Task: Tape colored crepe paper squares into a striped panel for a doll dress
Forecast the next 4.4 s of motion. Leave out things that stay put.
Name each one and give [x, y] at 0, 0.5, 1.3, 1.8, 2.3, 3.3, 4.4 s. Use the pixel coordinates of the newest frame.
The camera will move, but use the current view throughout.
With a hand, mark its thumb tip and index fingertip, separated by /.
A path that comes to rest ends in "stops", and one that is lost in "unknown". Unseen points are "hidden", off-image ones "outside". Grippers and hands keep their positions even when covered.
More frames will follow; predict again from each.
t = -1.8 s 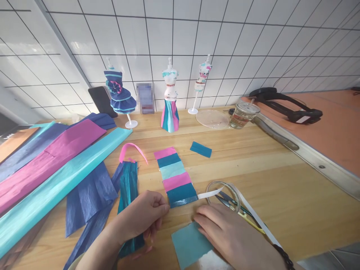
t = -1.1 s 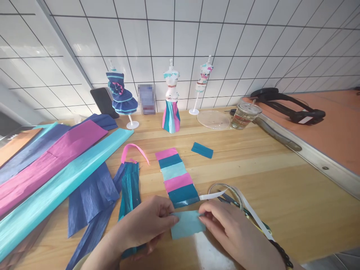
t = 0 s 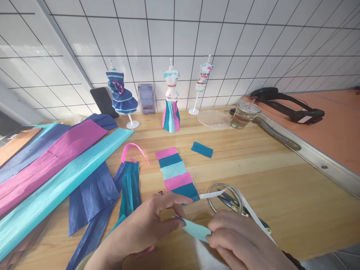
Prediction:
light blue crepe paper square: [196, 230] [208, 217] [203, 219] [192, 229] [189, 220] [191, 230] [190, 235]
dark teal crepe paper length: [130, 194] [130, 194] [124, 186] [126, 193] stops
left hand: [184, 224]/[193, 204] [174, 194]/[173, 187] [153, 191]/[144, 170] [168, 194]/[171, 184] [171, 215]/[182, 194] [164, 197]/[176, 188] [172, 199]/[175, 200]
right hand: [221, 235]/[215, 251] [236, 224]/[234, 228] [228, 223]/[226, 227] [219, 228]/[216, 238] [211, 217]/[208, 223] [208, 231]/[200, 233] [208, 230]/[198, 232]

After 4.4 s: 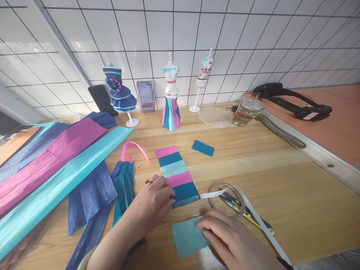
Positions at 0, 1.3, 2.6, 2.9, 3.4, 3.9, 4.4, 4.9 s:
light blue crepe paper square: [190, 236] [187, 213] stops
left hand: [171, 199]/[174, 200] [171, 206]/[183, 194] [172, 204]/[182, 193] stops
right hand: [208, 231]/[198, 233] [208, 215]/[196, 209] [207, 212]/[195, 203] [207, 212]/[195, 203] [207, 211]/[195, 203] [208, 214]/[195, 203] [208, 213]/[195, 202] [207, 213]/[193, 201]

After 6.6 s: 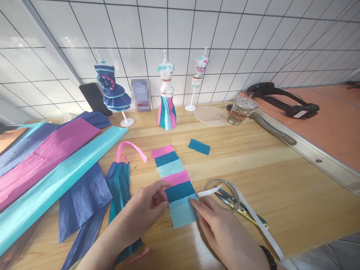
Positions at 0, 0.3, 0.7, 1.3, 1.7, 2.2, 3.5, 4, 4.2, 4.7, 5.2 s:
left hand: [164, 203]/[172, 189] [167, 207]/[175, 190] [160, 202]/[173, 188] [166, 203]/[166, 209] [164, 203]/[166, 210] [160, 199]/[161, 207] [160, 183]/[161, 184] [155, 179]/[156, 177] [154, 181]/[156, 174] [164, 188]/[166, 172] [164, 188]/[166, 167]
right hand: [203, 215]/[188, 202] [203, 216]/[188, 202] [201, 213]/[188, 201] [199, 217]/[186, 205] [193, 216]/[177, 205] [194, 221]/[171, 206] [221, 210]/[208, 203] [209, 219]/[199, 217] unknown

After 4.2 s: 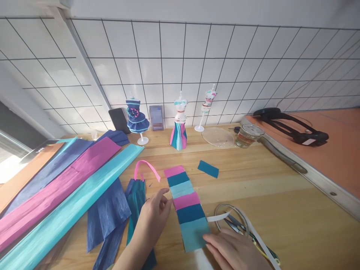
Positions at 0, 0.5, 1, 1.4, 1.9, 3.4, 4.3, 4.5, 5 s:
light blue crepe paper square: [196, 234] [195, 234] [196, 234] [197, 235] [198, 234] [200, 235] stops
left hand: [169, 201]/[170, 194] [178, 209]/[180, 193] [178, 209]/[180, 189] [181, 208]/[183, 192] [185, 214]/[188, 197] [192, 225]/[197, 209] [198, 228]/[205, 221] [198, 229]/[205, 224] [198, 225]/[204, 222]

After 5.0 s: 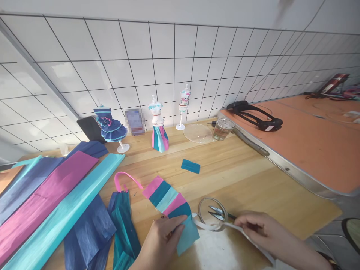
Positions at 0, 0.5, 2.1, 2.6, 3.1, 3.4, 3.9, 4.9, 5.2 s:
light blue crepe paper square: [188, 235] [188, 234] [180, 233] [172, 237] [163, 233] [157, 226] [155, 226] [156, 221] [160, 221]
striped crepe paper panel: [169, 202] [170, 201] [167, 200] [167, 200] [166, 200] [163, 200] stops
black and yellow thread snips: [228, 218] [228, 218] [247, 237] [213, 224] [188, 231] [179, 228] [168, 222] [195, 241] [204, 248]
left hand: [183, 225]/[188, 221] [185, 226]/[190, 227] [179, 222]/[183, 216] [171, 217]/[172, 208] [162, 214]/[165, 202] [157, 211]/[160, 196] [155, 209]/[158, 192] [153, 205]/[153, 187] [156, 206]/[156, 189]
right hand: [240, 227]/[235, 235] [246, 203]/[239, 199] [244, 232]/[234, 240] [202, 230]/[203, 231] [192, 241]/[196, 246] [188, 229]/[193, 232] [178, 216]/[183, 211] [202, 241]/[206, 241] [210, 249]/[214, 251]

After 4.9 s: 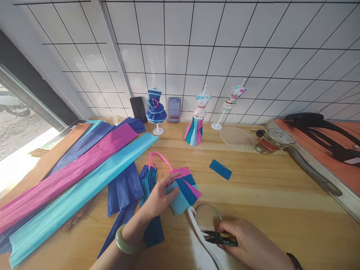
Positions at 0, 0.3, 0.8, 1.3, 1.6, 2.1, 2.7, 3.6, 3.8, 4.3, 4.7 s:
light blue crepe paper square: [179, 202] [183, 205] [186, 208] [187, 208] [185, 209] [184, 206] [184, 209] stops
black and yellow thread snips: [220, 238] [228, 250] [238, 230] [218, 209] [208, 221] [209, 226] [206, 207] [197, 209] [197, 210] [197, 210] [202, 206]
left hand: [180, 188]/[181, 173] [182, 190]/[184, 176] [189, 199]/[187, 178] [188, 205]/[190, 182] [187, 204]/[187, 179] [187, 200]/[184, 174] [188, 202]/[187, 177] [186, 202]/[187, 179] stops
right hand: [220, 243]/[223, 245] [226, 254]/[231, 259] [233, 239]/[230, 232] [216, 215]/[221, 215] [205, 231]/[212, 231] [207, 230]/[209, 236] [208, 206]/[219, 214] [197, 210]/[206, 211] [198, 211]/[207, 211] [197, 211]/[207, 212] [198, 214]/[205, 213]

